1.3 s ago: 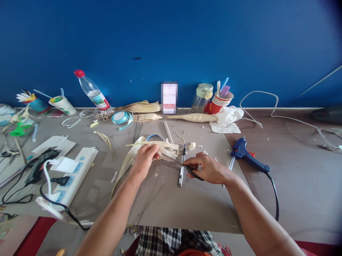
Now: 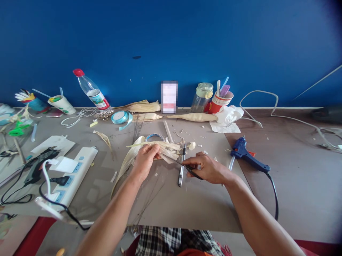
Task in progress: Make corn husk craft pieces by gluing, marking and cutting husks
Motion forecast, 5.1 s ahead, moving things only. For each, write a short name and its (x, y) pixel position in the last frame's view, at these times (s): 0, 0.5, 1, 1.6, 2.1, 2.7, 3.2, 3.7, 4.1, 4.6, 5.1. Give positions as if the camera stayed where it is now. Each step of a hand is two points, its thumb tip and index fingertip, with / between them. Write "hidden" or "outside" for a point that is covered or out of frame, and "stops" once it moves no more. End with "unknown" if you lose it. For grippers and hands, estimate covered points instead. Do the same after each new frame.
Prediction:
black-handled scissors: (183, 165) (184, 166) (189, 167) (190, 165) (189, 165) (188, 164) stops
left hand: (160, 145)/(159, 152) (159, 145)/(158, 151) (153, 142)/(152, 150) (154, 142)/(154, 147) (155, 143)/(154, 148) (156, 143)/(155, 149) (155, 143)/(154, 149) (157, 143)/(156, 150) (158, 145)/(159, 151) (159, 146)/(160, 152) (160, 147)/(160, 154)

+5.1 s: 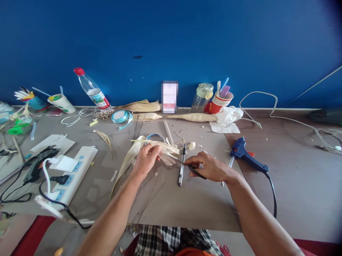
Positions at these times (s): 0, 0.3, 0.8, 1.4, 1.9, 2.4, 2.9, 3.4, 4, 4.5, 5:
black-handled scissors: (186, 165) (186, 165) (187, 164) (189, 162) (189, 159) (190, 162) (201, 145) (180, 155) (191, 146) (198, 146) (191, 160)
fringed corn husk sheet: (165, 151) (165, 152) (165, 152) (159, 146) (160, 147) (161, 147) (169, 159) (174, 161) (180, 148) (170, 151) (170, 150)
left hand: (160, 147)/(160, 153) (161, 147)/(161, 154) (161, 147)/(160, 154) (153, 141)/(152, 146) (155, 143)/(155, 147) (158, 144)/(157, 142) (167, 154)/(165, 160) (176, 162)/(172, 167) (177, 159)/(174, 159) (167, 151)/(166, 148) (168, 153)/(167, 147)
right hand: (190, 172)/(183, 166) (190, 173)/(183, 165) (190, 171)/(183, 165) (192, 172)/(185, 165) (189, 167)/(183, 159) (191, 171)/(183, 163) (202, 155)/(193, 141) (177, 165)/(179, 146) (183, 154)/(190, 144) (208, 158)/(194, 148) (198, 169)/(186, 164)

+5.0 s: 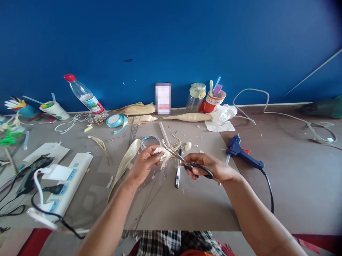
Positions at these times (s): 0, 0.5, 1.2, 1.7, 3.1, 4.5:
black-handled scissors: (185, 162) (184, 167) (183, 165) (182, 165) (176, 165) (178, 163)
left hand: (163, 156)/(162, 149) (159, 153)/(159, 147) (158, 152)/(157, 147) (157, 151)/(156, 146) (155, 150)/(153, 146) (160, 154)/(152, 144)
right hand: (192, 171)/(182, 166) (186, 175)/(181, 171) (184, 172)/(181, 168) (185, 173)/(181, 169) (178, 170)/(176, 170) (180, 168)/(176, 167)

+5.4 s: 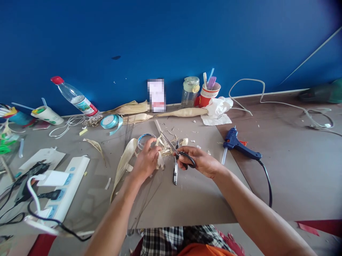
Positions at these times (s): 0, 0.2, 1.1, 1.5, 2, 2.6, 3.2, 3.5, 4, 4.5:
black-handled scissors: (177, 152) (178, 151) (185, 143) (184, 143) (186, 148) (184, 165) (181, 164) (181, 163) (178, 161) (175, 163)
fringed corn husk sheet: (162, 154) (162, 154) (171, 145) (168, 147) (157, 149) (159, 151) (158, 148) (157, 148) (160, 145) (159, 143)
left hand: (156, 152)/(161, 150) (152, 149)/(157, 150) (171, 160)/(169, 149) (168, 159)/(169, 161) (157, 152)/(157, 158) (154, 154)/(157, 157) (153, 153)/(157, 152) (153, 152)/(156, 151) (152, 152)/(156, 151) (153, 151)/(155, 154)
right hand: (179, 157)/(177, 157) (179, 155)/(177, 155) (177, 156)/(184, 140) (175, 155)/(181, 141) (192, 156)/(180, 151) (190, 171)/(180, 170) (187, 170)/(178, 169) (185, 170)/(178, 169) (182, 170)/(176, 167) (175, 172)/(171, 168)

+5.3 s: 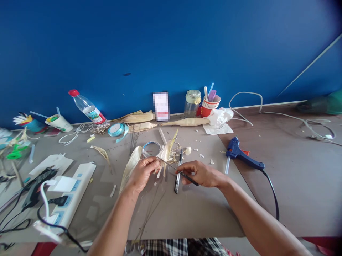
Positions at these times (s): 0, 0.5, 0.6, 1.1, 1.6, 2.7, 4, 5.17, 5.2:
black-handled scissors: (178, 172) (194, 152) (203, 140) (197, 145) (196, 142) (189, 145) (193, 147) stops
fringed corn husk sheet: (165, 154) (171, 162) stops
left hand: (160, 162)/(160, 168) (159, 159)/(162, 158) (159, 158)/(162, 157) (161, 161)/(163, 157) (163, 162)/(161, 162) (159, 157)/(157, 162) (161, 158)/(161, 156) (162, 159)/(162, 160) (162, 159)/(162, 160)
right hand: (181, 183)/(175, 176) (189, 154)/(187, 148) (197, 144)/(197, 139) (196, 153)/(197, 146) (197, 151)/(199, 140) (189, 150)/(186, 147) (178, 162)/(178, 168) (198, 150)/(198, 142) (198, 150)/(197, 143)

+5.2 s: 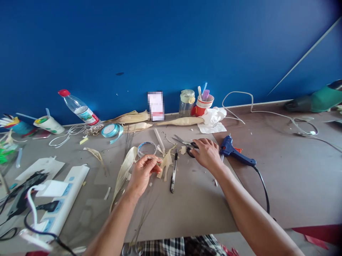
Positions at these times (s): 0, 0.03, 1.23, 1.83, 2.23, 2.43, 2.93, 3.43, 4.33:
black-handled scissors: (188, 145) (188, 145) (191, 144) (198, 144) (198, 147) (196, 158) (195, 161) (202, 145) (176, 163)
small cut husk piece: (158, 160) (158, 160) (156, 161) (158, 160) (157, 159) (158, 159) (158, 159) (157, 159) (153, 167)
left hand: (157, 159)/(157, 160) (157, 159)/(157, 160) (156, 157)/(155, 161) (157, 159)/(156, 162) (157, 158)/(156, 161) (157, 159)/(156, 161) (157, 158)/(156, 161) (156, 159)/(156, 161) (153, 167)/(154, 167)
right hand: (193, 149)/(193, 141) (193, 149)/(192, 142) (198, 148)/(191, 143) (202, 138)/(200, 137) (198, 145)/(199, 143) (204, 146)/(202, 148) (206, 158)/(196, 155) (208, 150)/(207, 146) (178, 164)/(177, 165)

